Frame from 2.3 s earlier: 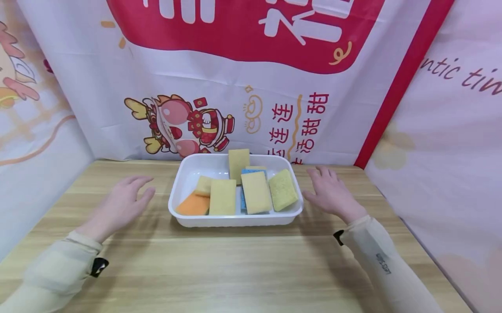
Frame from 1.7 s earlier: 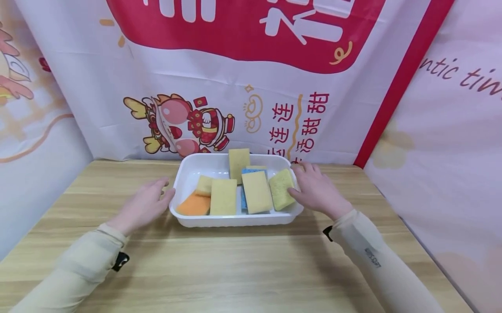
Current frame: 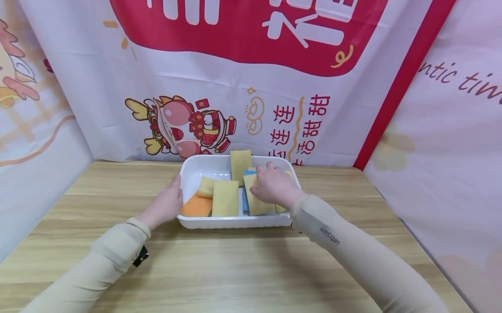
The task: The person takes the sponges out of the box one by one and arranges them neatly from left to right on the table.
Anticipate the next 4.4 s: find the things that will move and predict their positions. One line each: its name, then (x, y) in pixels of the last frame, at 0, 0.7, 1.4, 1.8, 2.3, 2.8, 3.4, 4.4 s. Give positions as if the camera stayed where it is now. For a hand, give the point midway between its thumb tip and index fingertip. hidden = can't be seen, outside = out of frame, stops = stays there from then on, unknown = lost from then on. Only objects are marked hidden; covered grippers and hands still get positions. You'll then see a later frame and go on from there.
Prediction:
right hand: (252, 179) (246, 181) (241, 185) (240, 186) (244, 185) stops

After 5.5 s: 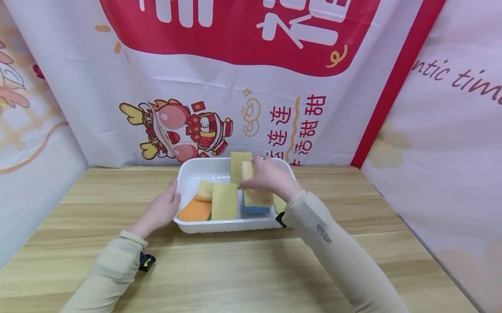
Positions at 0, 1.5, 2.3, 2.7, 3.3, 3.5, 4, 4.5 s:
pale yellow sponge: (255, 185) (216, 215) (193, 245) (187, 254) (188, 268) (192, 270) stops
right hand: (242, 174) (208, 201) (186, 227) (181, 238) (176, 254) (180, 262) (181, 268) (182, 268)

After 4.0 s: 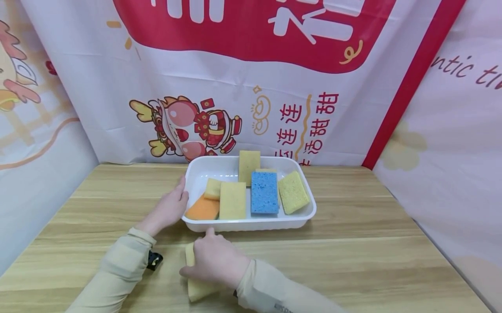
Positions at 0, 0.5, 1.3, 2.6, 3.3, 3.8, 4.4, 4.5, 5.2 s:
right hand: (189, 267) (190, 268) (190, 258) (186, 257) (189, 257) (198, 242) (241, 189) (247, 181) (251, 174)

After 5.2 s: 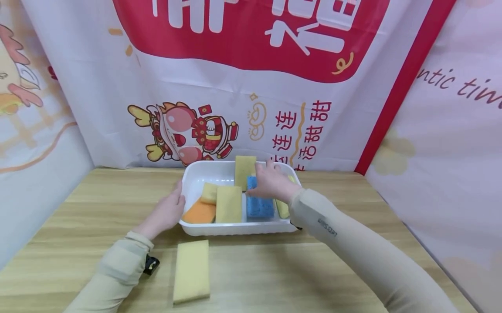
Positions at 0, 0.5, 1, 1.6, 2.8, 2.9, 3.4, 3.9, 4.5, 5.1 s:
right hand: (248, 178) (245, 183) (243, 187) (243, 191) (244, 191) stops

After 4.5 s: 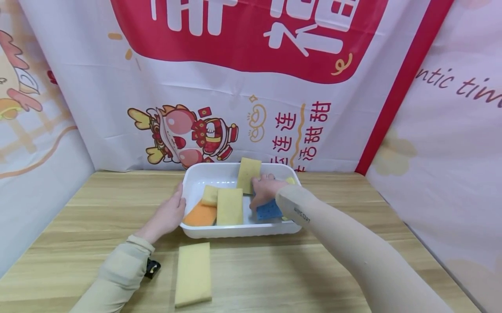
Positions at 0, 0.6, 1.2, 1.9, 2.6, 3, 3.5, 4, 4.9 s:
blue sponge: (267, 201) (267, 201) (269, 201) (269, 204) (267, 199) (267, 201) (262, 200) (258, 195) (242, 230)
right hand: (248, 193) (248, 193) (249, 196) (250, 199) (248, 191) (247, 191) (241, 188) (238, 183) (224, 211)

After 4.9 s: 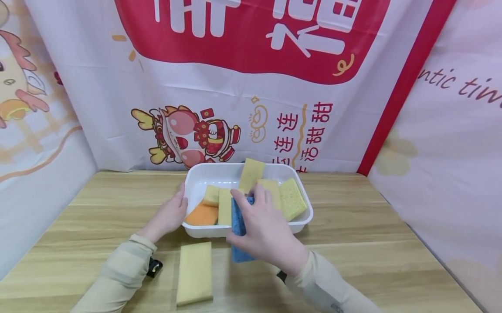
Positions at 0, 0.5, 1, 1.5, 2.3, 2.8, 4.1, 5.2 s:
blue sponge: (245, 230) (234, 257) (235, 266) (232, 274) (230, 275) (230, 276) (228, 271) (228, 272)
right hand: (226, 211) (216, 236) (211, 248) (213, 255) (212, 256) (213, 257) (217, 260) (218, 261)

